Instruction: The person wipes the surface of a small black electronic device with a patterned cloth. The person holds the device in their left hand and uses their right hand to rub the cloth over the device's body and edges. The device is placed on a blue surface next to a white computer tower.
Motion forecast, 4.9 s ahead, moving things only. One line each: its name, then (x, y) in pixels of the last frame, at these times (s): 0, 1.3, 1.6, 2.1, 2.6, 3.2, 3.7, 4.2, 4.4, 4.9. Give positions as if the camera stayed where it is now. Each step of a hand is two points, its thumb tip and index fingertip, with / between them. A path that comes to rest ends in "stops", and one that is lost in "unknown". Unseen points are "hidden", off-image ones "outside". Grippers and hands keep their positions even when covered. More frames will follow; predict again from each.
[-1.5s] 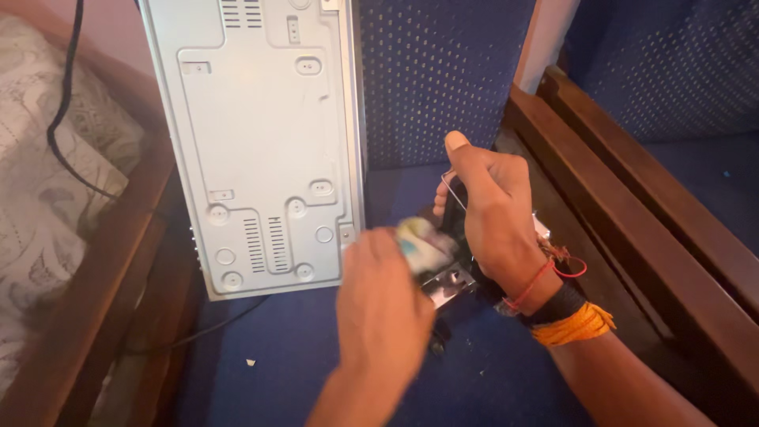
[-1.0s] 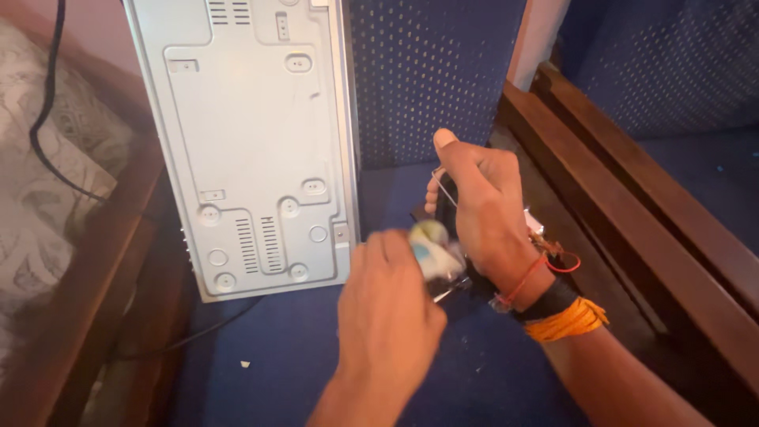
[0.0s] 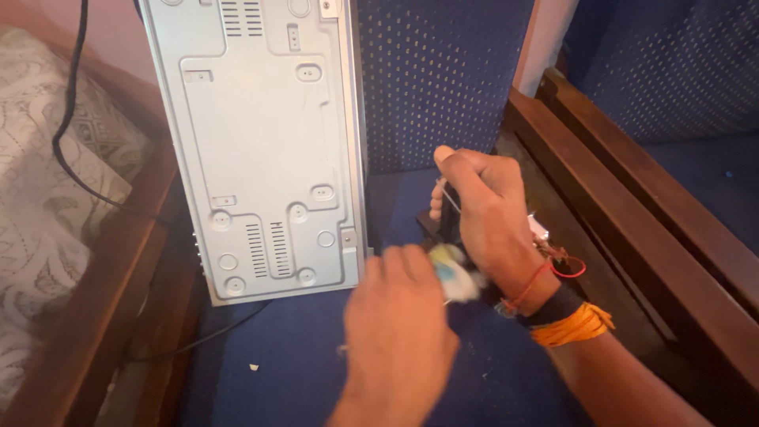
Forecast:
patterned cloth: (452, 274) (450, 273) (484, 302) (454, 280) (508, 331) (424, 254) (418, 250) (457, 288) stops
black and chrome electric iron with braided cord: (453, 238) (452, 239) (452, 246) (452, 241) (448, 254) (457, 261) (459, 262) (457, 246) stops
left hand: (439, 335)/(422, 276) (428, 315)/(420, 280) (455, 344)/(448, 295) (435, 328)/(424, 280) (476, 384)/(468, 319) (404, 288)/(393, 264) (398, 286)/(389, 263) (424, 317)/(429, 279) (428, 316)/(431, 279) (432, 325)/(432, 283)
right hand: (442, 152)/(437, 195) (445, 159)/(440, 196) (445, 158)/(443, 194) (443, 162)/(441, 196) (450, 163)/(442, 190) stops

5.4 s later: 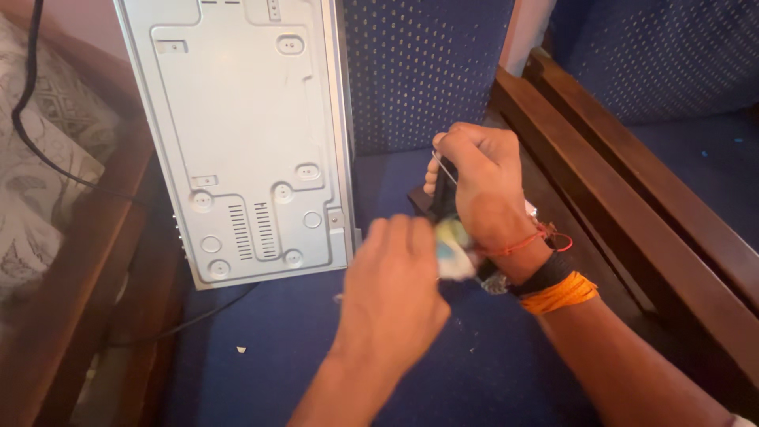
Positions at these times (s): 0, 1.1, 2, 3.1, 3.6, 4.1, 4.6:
patterned cloth: (453, 251) (462, 272) (472, 281) (409, 238) (426, 245) (425, 245) (430, 249)
black and chrome electric iron with braided cord: (447, 213) (447, 220) (447, 226) (452, 241) (458, 230) (465, 239) (469, 248)
left hand: (426, 289)/(425, 250) (428, 291)/(431, 258) (435, 305)/(441, 271) (386, 270)/(383, 236) (399, 275)/(397, 248) (399, 277)/(397, 248) (403, 279)/(400, 253)
right hand: (442, 134)/(434, 166) (439, 137)/(438, 169) (442, 137)/(438, 166) (438, 139)/(436, 168) (440, 127)/(429, 165) (408, 183)/(420, 176) (396, 179)/(428, 190)

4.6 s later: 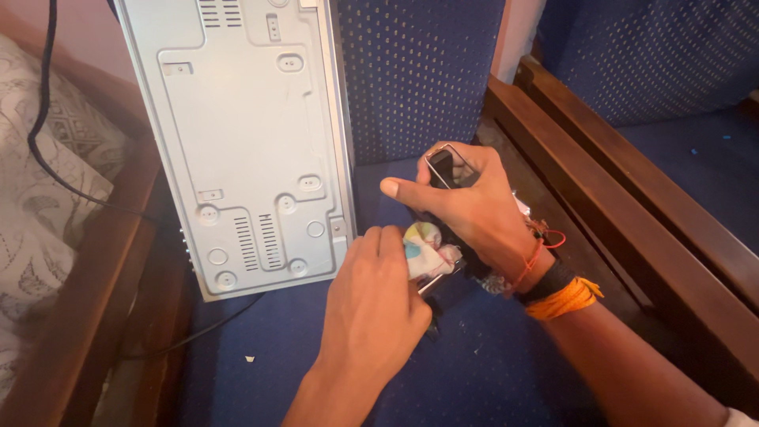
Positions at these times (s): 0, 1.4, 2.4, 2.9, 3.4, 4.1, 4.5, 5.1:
patterned cloth: (427, 251) (460, 270) (441, 265) (462, 277) (415, 246) (430, 253) (454, 276) (431, 256)
black and chrome electric iron with braided cord: (464, 249) (436, 228) (438, 232) (435, 234) (448, 249) (450, 245) (435, 234) (445, 243)
left hand: (402, 282)/(398, 257) (437, 299)/(431, 263) (416, 287)/(413, 244) (443, 315)/(433, 264) (404, 279)/(389, 258) (415, 293)/(401, 259) (430, 316)/(423, 272) (407, 298)/(401, 267)
right hand: (392, 186)/(422, 196) (402, 180)/(425, 185) stops

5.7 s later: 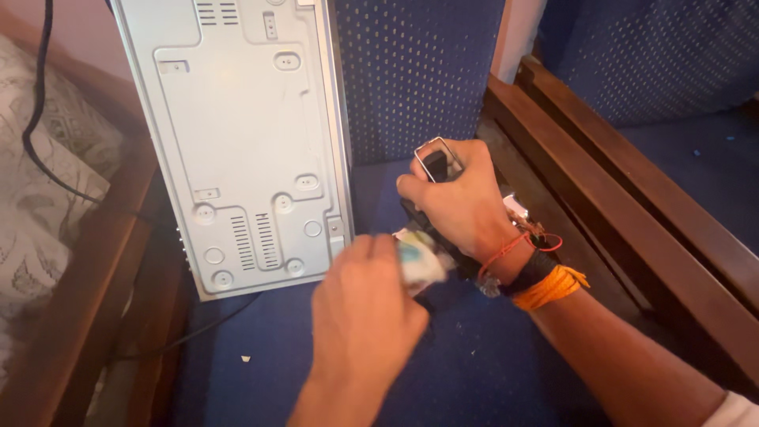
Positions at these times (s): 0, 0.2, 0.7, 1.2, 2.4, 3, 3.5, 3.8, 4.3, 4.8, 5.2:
patterned cloth: (419, 261) (438, 279) (374, 236) (369, 224) (378, 221) (393, 220) (425, 248) (451, 265) (453, 269) (417, 240) (422, 250)
black and chrome electric iron with braided cord: (439, 241) (430, 236) (436, 245) (435, 245) (437, 246) (441, 248) (452, 244) (436, 229) (436, 232) (453, 248) (456, 249)
left hand: (395, 292)/(389, 271) (413, 312)/(404, 275) (375, 259)/(358, 245) (373, 241)/(359, 231) (372, 244)/(359, 235) (387, 249)/(373, 231) (405, 281)/(398, 248) (430, 289)/(423, 248) (436, 311)/(420, 252) (407, 282)/(391, 245) (404, 291)/(393, 246)

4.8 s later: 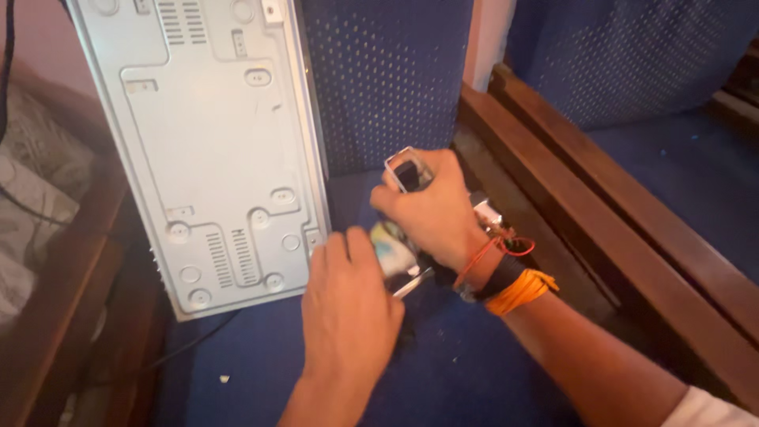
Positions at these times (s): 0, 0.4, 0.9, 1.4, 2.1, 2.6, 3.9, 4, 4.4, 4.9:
patterned cloth: (391, 250) (396, 260) (388, 251) (383, 250) (417, 269) (403, 258) (398, 252) (410, 263) (395, 241) (403, 215)
black and chrome electric iron with braided cord: (426, 257) (429, 258) (423, 258) (422, 257) (422, 249) (428, 253) (425, 256) (416, 242) (410, 173) (403, 153)
left hand: (383, 293)/(366, 256) (379, 302)/(367, 257) (374, 294)/(359, 255) (370, 295)/(356, 251) (401, 314)/(389, 260) (386, 295)/(376, 261) (380, 291)/(372, 259) (396, 310)/(383, 268) (407, 228)/(408, 202) (393, 201)/(426, 189)
right hand: (378, 190)/(395, 197) (379, 191)/(397, 200) (378, 193)/(395, 201) (379, 191)/(395, 198) (379, 193)/(397, 200) (380, 191)/(395, 194) (381, 190)/(395, 197) (380, 190)/(393, 196) (368, 161)/(386, 193) (392, 210)/(401, 167)

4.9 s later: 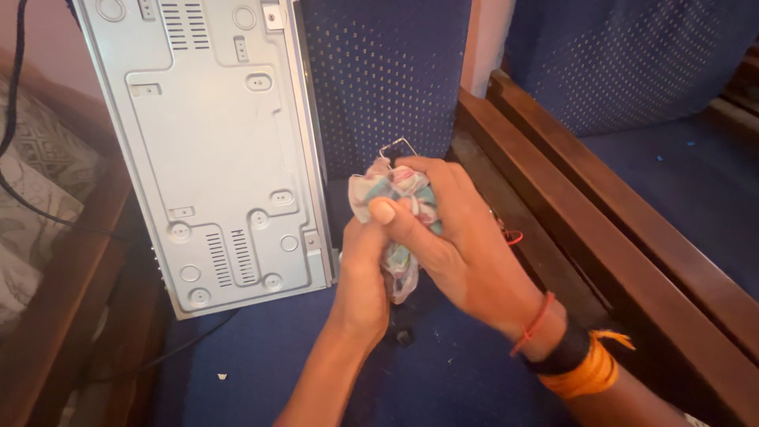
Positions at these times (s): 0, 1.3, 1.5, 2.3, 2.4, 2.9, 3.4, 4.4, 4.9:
patterned cloth: (396, 216) (546, 149) (542, 160) (419, 228) (446, 236) (401, 235) (433, 236) (409, 244) (406, 242)
black and chrome electric iron with braided cord: (397, 155) (426, 247) (409, 250) (366, 273) (373, 267) (359, 263) (369, 264) (357, 262) (351, 260)
left hand: (387, 202)/(420, 191) (396, 148)/(384, 160) (355, 169)/(345, 184) (294, 197)/(287, 204) (294, 195)/(283, 203) (288, 195)/(279, 201) (289, 197)/(281, 203) (286, 197)/(274, 205) (281, 201)/(269, 209)
right hand: (385, 211)/(395, 169) (583, 120)/(588, 98) (574, 118)/(559, 102) (420, 243)/(409, 217) (433, 223)/(421, 202) (396, 238)/(384, 213) (431, 225)/(419, 205) (392, 249)/(404, 224) (386, 237)/(402, 218)

